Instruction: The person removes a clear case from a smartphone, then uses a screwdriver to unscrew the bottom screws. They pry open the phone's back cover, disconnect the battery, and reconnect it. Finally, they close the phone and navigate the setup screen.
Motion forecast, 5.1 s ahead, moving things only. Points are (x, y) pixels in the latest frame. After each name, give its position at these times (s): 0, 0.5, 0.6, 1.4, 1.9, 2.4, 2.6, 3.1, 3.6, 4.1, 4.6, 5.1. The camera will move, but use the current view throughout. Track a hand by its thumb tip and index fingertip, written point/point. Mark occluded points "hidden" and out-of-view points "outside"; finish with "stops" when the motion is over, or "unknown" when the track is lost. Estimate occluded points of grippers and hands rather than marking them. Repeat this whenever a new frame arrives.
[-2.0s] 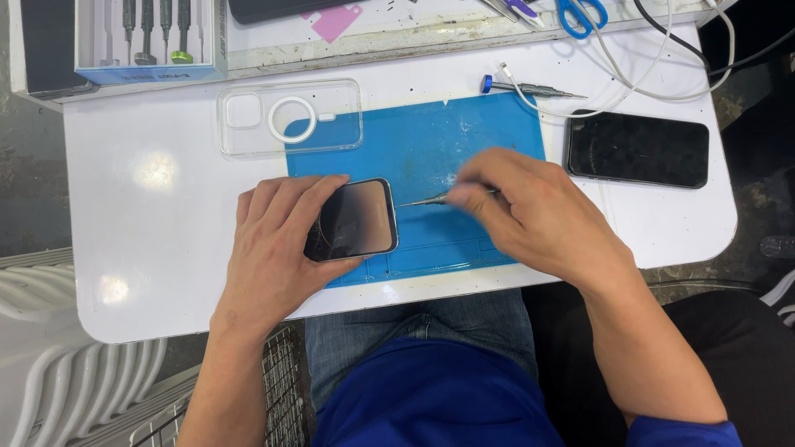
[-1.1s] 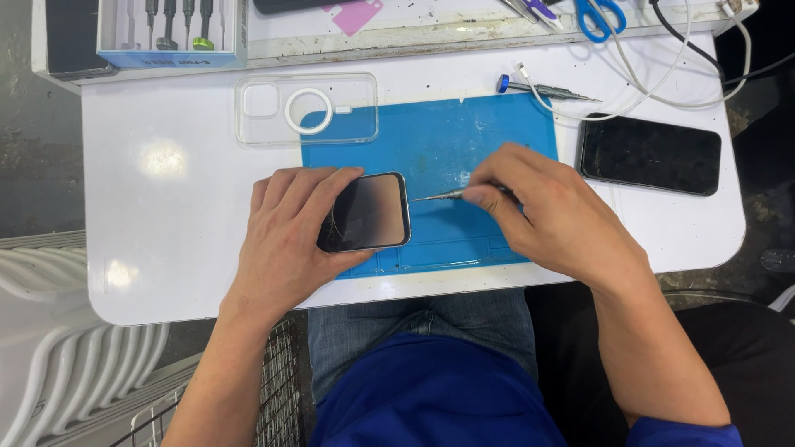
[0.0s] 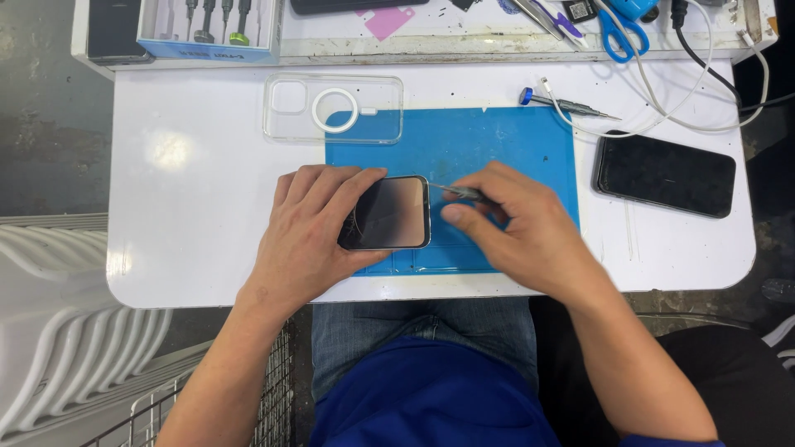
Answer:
gray screwdriver with black cap: (478, 197) (461, 151) (406, 114) (499, 187) (503, 209) (505, 209) (505, 209) stops
right hand: (450, 212)/(446, 201) (434, 162)/(448, 171) (396, 129)/(406, 126) (501, 191)/(493, 178) (502, 206)/(492, 201) (502, 208)/(494, 199) (501, 214)/(496, 199) (498, 218)/(508, 205) (501, 204)/(502, 216) (501, 202)/(505, 219) (496, 206)/(496, 214) (490, 212)/(488, 203)

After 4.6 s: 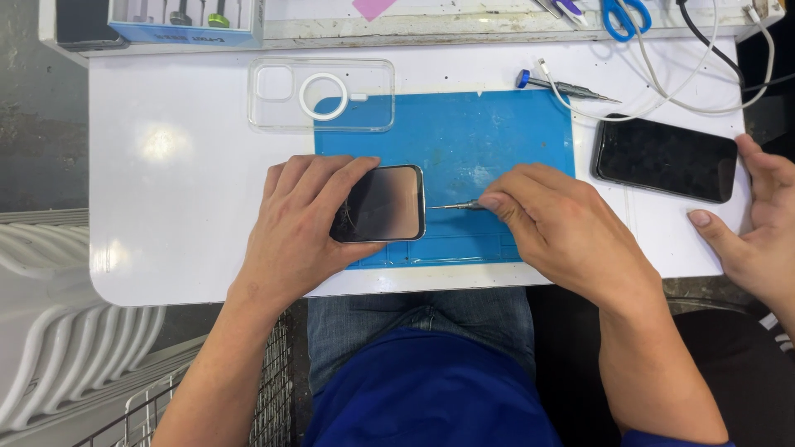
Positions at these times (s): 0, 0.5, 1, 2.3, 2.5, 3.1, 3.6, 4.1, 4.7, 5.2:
silver-edged smartphone with cracked screen: (354, 205) (354, 206) (355, 206) (352, 215) (352, 216) (349, 217) (350, 221) (350, 224) (346, 226) (346, 215)
gray screwdriver with black cap: (491, 204) (491, 201) (502, 194) (358, 110) (368, 81) (499, 65) stops
small blue pry pick: hidden hidden hidden hidden hidden outside outside outside outside (491, 69)
left hand: (384, 235)/(374, 162) (386, 244)/(370, 162) (386, 242)/(371, 163) (384, 251)/(362, 174) (383, 252)/(362, 174) (383, 247)/(357, 171) (397, 258)/(359, 173) (397, 265)/(361, 178) (395, 265)/(359, 180) (385, 246)/(356, 168)
right hand: (489, 200)/(489, 208) (483, 207)/(481, 197) (491, 202)/(486, 192) (358, 118)/(341, 114) (353, 96)/(346, 89) (509, 71)/(505, 59) (546, 2)/(526, 0) (516, 1)/outside outside (494, 21)/(512, 13)

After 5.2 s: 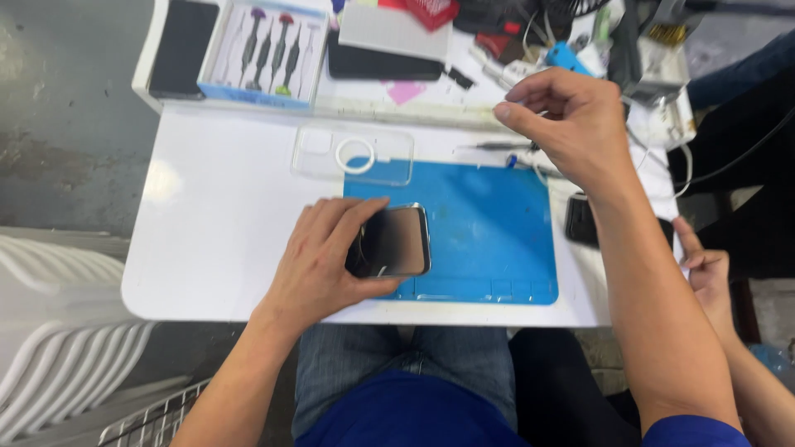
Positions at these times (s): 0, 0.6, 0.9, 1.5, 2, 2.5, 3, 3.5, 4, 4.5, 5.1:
silver-edged smartphone with cracked screen: (370, 242) (394, 253) (395, 255) (398, 256) (403, 252) (403, 251) (401, 254) (402, 252) (424, 218) (427, 207) (461, 207)
small blue pry pick: (492, 141) (496, 225) (482, 217) (477, 237) (464, 218) (454, 216) (439, 220) (461, 228) (483, 203) (486, 204) (505, 220)
left hand: (398, 273)/(385, 203) (424, 294)/(413, 219) (423, 296)/(416, 221) (424, 296)/(419, 223) (427, 296)/(422, 222) (428, 293)/(420, 223) (427, 293)/(418, 224) (427, 294)/(422, 216) (467, 235)/(435, 175) (474, 220)/(402, 154) (477, 221)/(486, 204)
right hand: (498, 108)/(511, 104) (476, 220)/(480, 237) (486, 216)/(464, 206) (480, 226)/(470, 232) (464, 222)/(457, 198) (449, 228)/(447, 213) (448, 234)/(443, 222) (461, 235)/(468, 249) (486, 208)/(490, 220) (490, 209)/(495, 207) (493, 224)/(504, 222)

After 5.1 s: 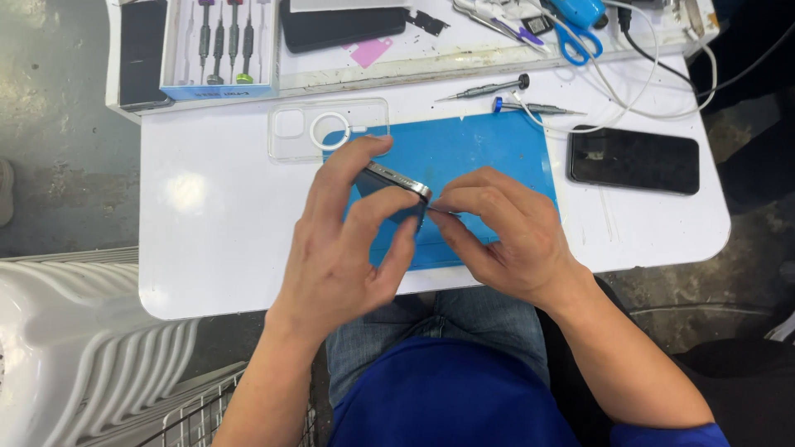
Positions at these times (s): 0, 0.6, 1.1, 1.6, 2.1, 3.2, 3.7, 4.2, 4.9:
silver-edged smartphone with cracked screen: (385, 202) (439, 194) (408, 178) (412, 191) (392, 204) (373, 197) (379, 194) (402, 179) (418, 174)
small blue pry pick: (436, 209) (437, 214) (439, 209) (453, 169) (420, 169) (403, 174) (431, 190) (454, 203) (451, 217)
left hand: (409, 214)/(410, 196) (432, 175)/(415, 182) (440, 187)/(397, 163) (387, 184)/(404, 163) (417, 258)/(405, 181) (415, 196)/(370, 163) (410, 200)/(366, 162) (438, 198)/(391, 147) (449, 200)/(411, 135)
right hand: (436, 211)/(445, 207) (437, 216)/(450, 220) (445, 214)/(447, 213) (469, 169)/(450, 157) (436, 153)/(413, 149) (406, 179)/(400, 173) (414, 197)/(409, 200) (451, 203)/(455, 205) (449, 220)/(453, 218)

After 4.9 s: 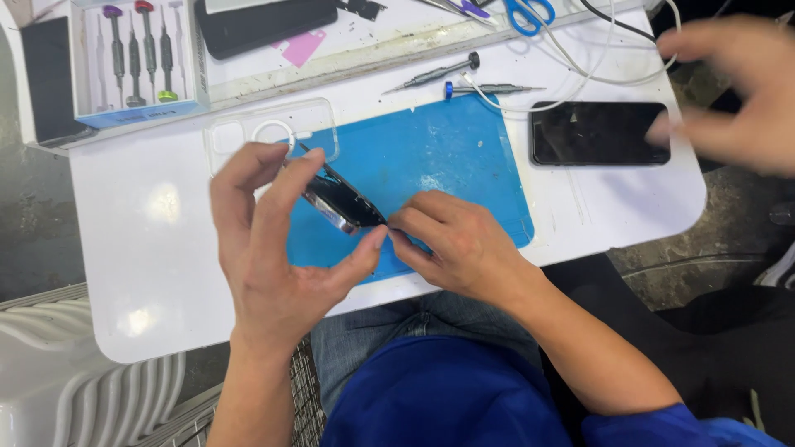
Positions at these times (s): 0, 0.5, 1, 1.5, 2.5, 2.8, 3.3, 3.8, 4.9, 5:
silver-edged smartphone with cracked screen: (333, 196) (330, 210) (330, 212) (329, 218) (334, 233) (351, 244) (320, 231) (361, 226) stops
small blue pry pick: (394, 227) (400, 223) (397, 188) (350, 164) (443, 225) (446, 215) (450, 201) hidden hidden hidden
left hand: (376, 217)/(315, 157) (369, 243)/(304, 179) (360, 253)/(293, 180) (365, 258)/(311, 179) (380, 269)/(340, 211) (380, 300)/(388, 294) (344, 261)/(266, 201) (339, 271)/(312, 197) (327, 251)/(323, 200) (320, 242)/(314, 197)
right hand: (392, 230)/(395, 228) (399, 228)/(397, 219) (392, 246)/(390, 174) (387, 251)/(338, 151) (418, 198)/(405, 205) (407, 217)/(385, 233) (435, 215)/(408, 188) (408, 255)/(379, 181) (414, 215)/(384, 185) (411, 197)/(387, 181)

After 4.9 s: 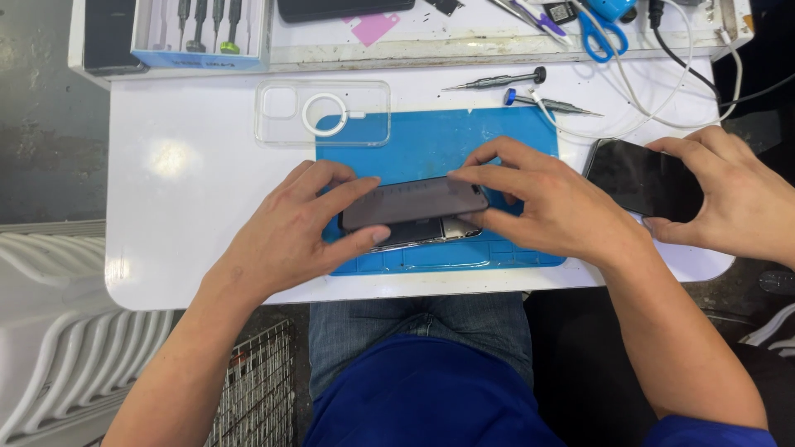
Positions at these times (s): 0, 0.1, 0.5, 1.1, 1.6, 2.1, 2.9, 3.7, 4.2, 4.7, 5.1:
silver-edged smartphone with cracked screen: (414, 214) (413, 216) (409, 219) (402, 217) (398, 214) (397, 218) (394, 220) (397, 219) (398, 218) (397, 219) (391, 218)
left hand: (378, 234)/(380, 182) (375, 224)/(373, 177) (363, 190)/(365, 175) (357, 176)/(353, 156) (356, 174)/(349, 147) (355, 175)/(351, 151) (356, 177)/(351, 154) (355, 176)/(352, 148) stops
right hand: (471, 214)/(446, 178) (472, 196)/(451, 175) (506, 167)/(536, 176) (387, 264)/(392, 200) (381, 263)/(401, 210) (384, 261)/(396, 205) (380, 266)/(384, 210) (393, 260)/(402, 209) (404, 253)/(407, 204) (398, 260)/(407, 209) (410, 257)/(415, 218)

